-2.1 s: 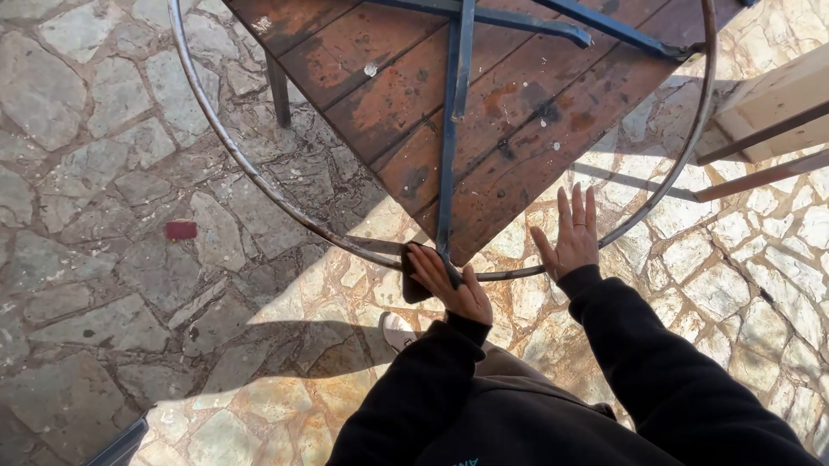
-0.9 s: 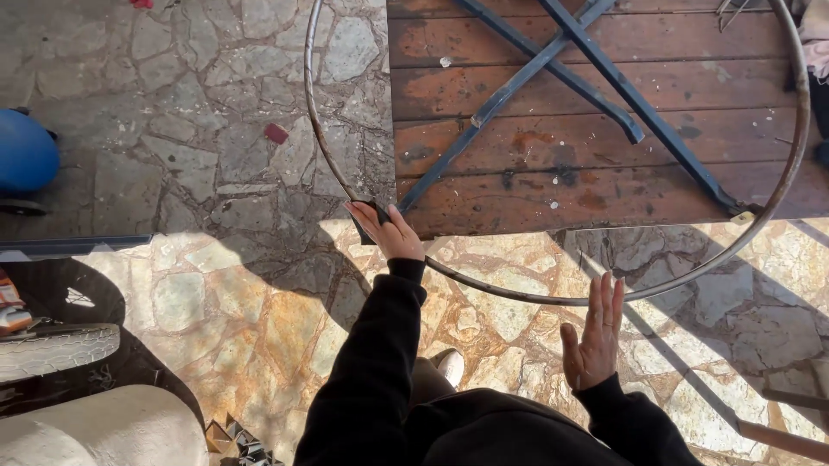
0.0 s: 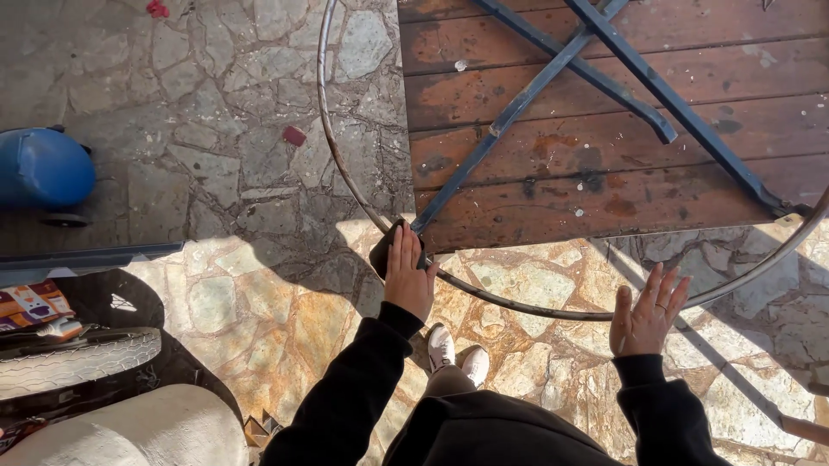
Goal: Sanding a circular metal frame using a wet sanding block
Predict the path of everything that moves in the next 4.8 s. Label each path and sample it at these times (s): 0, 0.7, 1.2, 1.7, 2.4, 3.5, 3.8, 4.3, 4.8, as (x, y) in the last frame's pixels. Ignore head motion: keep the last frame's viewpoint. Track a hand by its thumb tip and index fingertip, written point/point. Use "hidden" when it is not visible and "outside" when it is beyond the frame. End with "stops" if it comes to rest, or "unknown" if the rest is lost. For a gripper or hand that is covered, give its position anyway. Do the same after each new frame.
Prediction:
dark sanding pad: (390, 251) (447, 269) (524, 291) (553, 296) (614, 307) (561, 298) (682, 291) (678, 277) (659, 286)
left hand: (433, 255)/(408, 225) (485, 279)/(455, 247) (564, 315)/(540, 278) (599, 308)/(568, 276) (695, 359)/(624, 292) (636, 329)/(578, 281) (745, 354)/(693, 281) (745, 318)/(699, 264) (671, 321)/(696, 293)
right hand: (627, 289)/(661, 264) (626, 296)/(670, 266) (686, 309)/(722, 266) (819, 352)/outside (822, 365)/outside outside outside outside outside

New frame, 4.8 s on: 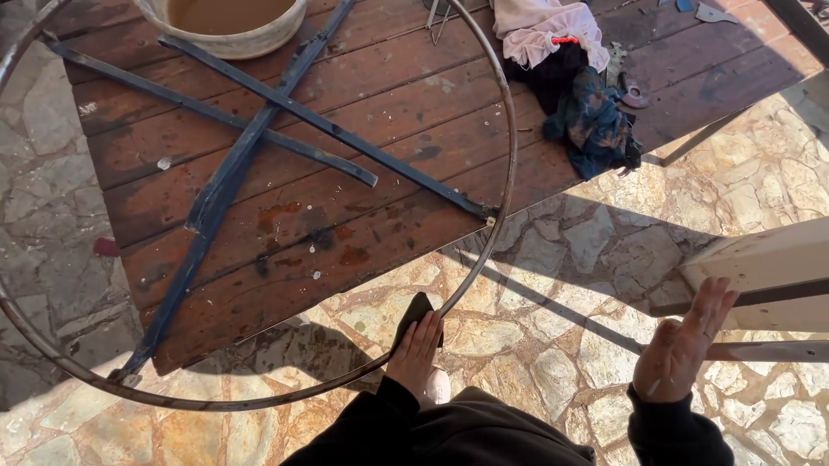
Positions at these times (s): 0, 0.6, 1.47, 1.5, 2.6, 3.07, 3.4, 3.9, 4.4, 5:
dark sanding pad: (416, 320) (460, 253) (457, 262) (462, 255) (497, 250) (497, 260) (468, 274) (555, 235) (565, 186) (506, 208)
left hand: (437, 347)/(443, 317) (480, 278)/(497, 250) (495, 289)/(492, 245) (499, 278)/(496, 235) (525, 231)/(489, 254) (504, 209)/(479, 239) (484, 258)/(468, 276) (529, 201)/(552, 209) (457, 305)/(428, 292) (465, 335)/(442, 299)
right hand: (673, 325)/(713, 275) (708, 227)/(716, 188) (727, 168)/(719, 138) (724, 167)/(718, 136) (674, 168)/(668, 130) (695, 167)/(687, 126) (713, 172)/(704, 131) (591, 197)/(551, 208) (557, 190)/(560, 177) (480, 241)/(505, 214)

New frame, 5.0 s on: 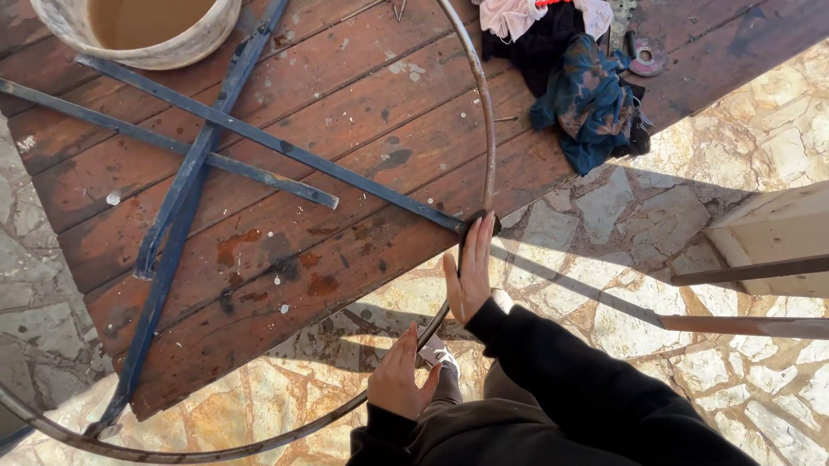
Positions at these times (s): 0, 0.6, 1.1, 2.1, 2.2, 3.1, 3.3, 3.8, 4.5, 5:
dark sanding pad: (477, 229) (477, 236) (476, 263) (486, 252) (490, 242) (454, 293) (474, 277) (485, 287) (494, 275) (501, 278)
left hand: (441, 368)/(414, 331) (442, 372)/(413, 333) (440, 367)/(415, 335) (441, 368)/(415, 336) (440, 367)/(414, 334) (438, 371)/(416, 334) (434, 371)/(416, 333) (436, 368)/(416, 331) (441, 353)/(425, 345) (444, 350)/(426, 343)
right hand: (449, 270)/(477, 235) (448, 267)/(481, 238) (425, 297)/(464, 239) (426, 288)/(466, 234) (425, 299)/(464, 238) (441, 298)/(472, 260) (480, 272)/(473, 263) (528, 241)/(471, 260) (522, 228)/(481, 246) (524, 228)/(485, 245)

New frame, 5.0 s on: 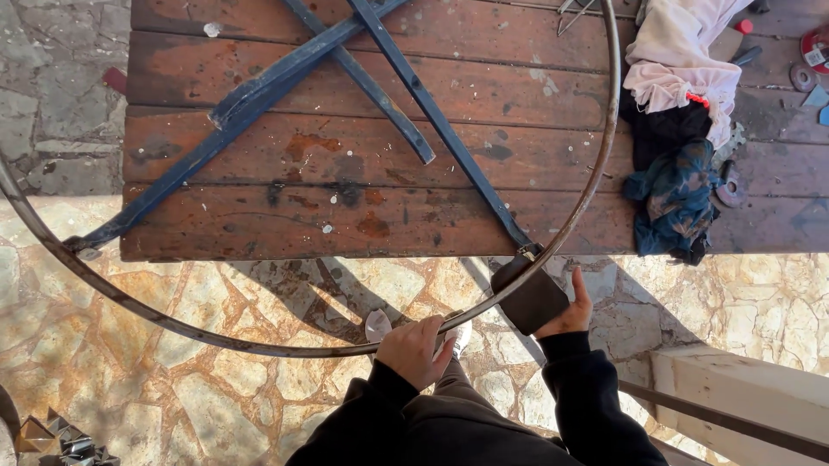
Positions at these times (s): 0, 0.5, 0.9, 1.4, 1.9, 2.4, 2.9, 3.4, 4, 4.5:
dark sanding pad: (530, 295) (547, 278) (523, 282) (527, 271) (525, 267) (504, 292) (524, 262) (560, 229) (572, 218) (604, 215)
left hand: (454, 332)/(441, 317) (457, 339)/(441, 321) (448, 337)/(437, 317) (452, 336)/(434, 321) (450, 337)/(437, 322) (449, 335)/(439, 318) (446, 332)/(435, 312) (438, 322)/(416, 279) (465, 345)/(428, 305) (493, 361)/(465, 325)
right hand: (577, 263)/(530, 260) (485, 289)/(530, 250) (471, 328)/(503, 276) (474, 318)/(510, 272) (472, 327)/(503, 270) (474, 327)/(496, 272) (503, 330)/(502, 256) (607, 236)/(582, 215) (598, 228)/(596, 208) (652, 190)/(689, 160)

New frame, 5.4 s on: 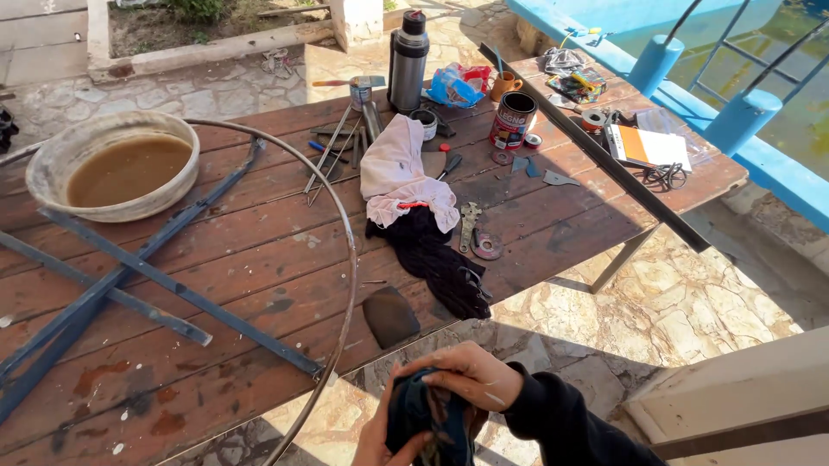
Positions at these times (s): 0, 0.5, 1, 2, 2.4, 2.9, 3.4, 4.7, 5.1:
blue patterned rag: (429, 417) (351, 434) (322, 381) outside (357, 394) outside outside outside outside
left hand: (431, 423)/(393, 358) (374, 463)/(336, 430) outside outside outside outside outside outside outside
right hand: (423, 376)/(397, 372) (341, 430)/(336, 404) (332, 441)/(302, 400) outside (336, 411)/(316, 396) outside outside outside outside

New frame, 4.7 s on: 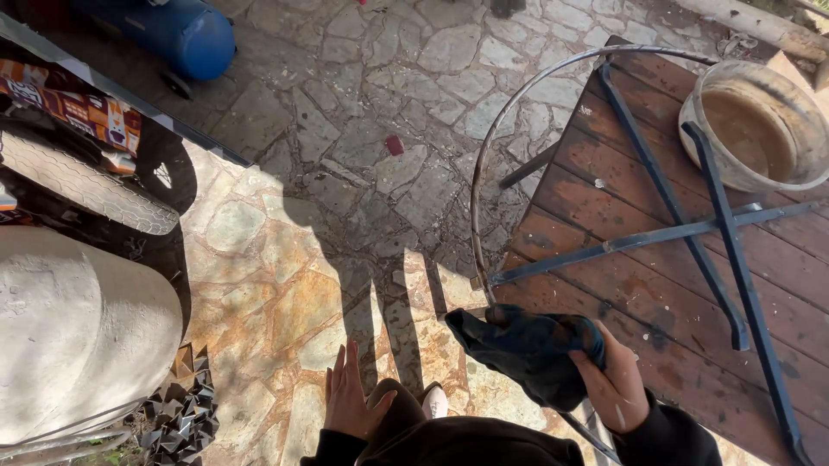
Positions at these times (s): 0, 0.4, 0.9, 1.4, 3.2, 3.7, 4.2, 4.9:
blue patterned rag: (528, 349) (447, 258) (451, 235) (507, 131) (517, 127) (469, 199) (411, 384) outside
left hand: (395, 392)/(349, 343) (355, 331)/(323, 281) (305, 261)/(291, 212) (299, 262)/(273, 216) unknown
right hand: (569, 347)/(563, 320) (489, 242)/(545, 223) (463, 217)/(510, 213) (525, 97)/(542, 120) (509, 132)/(538, 138) (460, 229)/(478, 198) (412, 418)/(431, 376) outside

